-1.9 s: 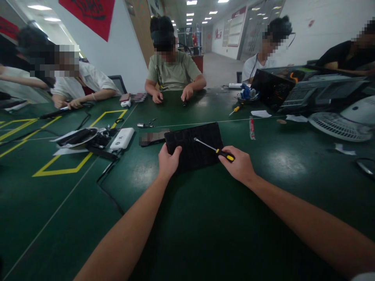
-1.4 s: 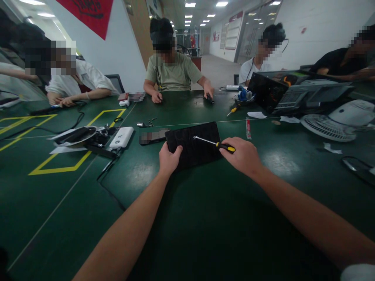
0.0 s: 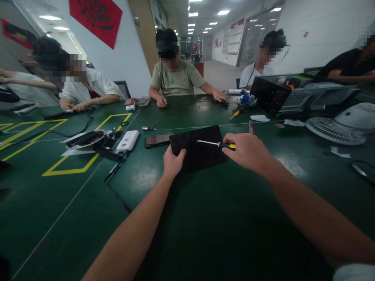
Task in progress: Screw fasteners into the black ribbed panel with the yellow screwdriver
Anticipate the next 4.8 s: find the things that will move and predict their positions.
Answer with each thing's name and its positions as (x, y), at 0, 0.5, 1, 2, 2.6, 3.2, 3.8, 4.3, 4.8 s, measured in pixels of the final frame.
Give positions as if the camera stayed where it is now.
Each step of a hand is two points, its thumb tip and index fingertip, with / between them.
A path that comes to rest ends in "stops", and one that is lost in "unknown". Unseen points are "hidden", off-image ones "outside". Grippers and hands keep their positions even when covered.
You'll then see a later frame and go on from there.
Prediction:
right hand: (224, 148)/(224, 147) (227, 147)/(225, 144) (227, 141)/(226, 140) (225, 141)/(226, 140) stops

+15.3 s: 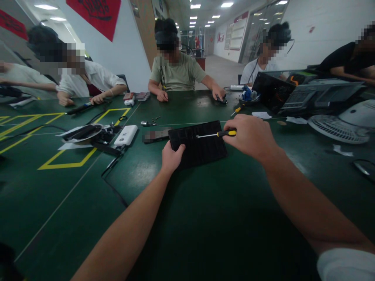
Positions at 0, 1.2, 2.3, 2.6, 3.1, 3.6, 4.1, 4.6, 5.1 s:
right hand: (226, 135)/(226, 133) (223, 136)/(225, 136) (224, 137)/(226, 137) (223, 136)/(227, 138) (222, 135)/(226, 138) (228, 133)/(232, 133) (224, 135)/(227, 136) (222, 136)/(227, 139) (225, 141)/(227, 142)

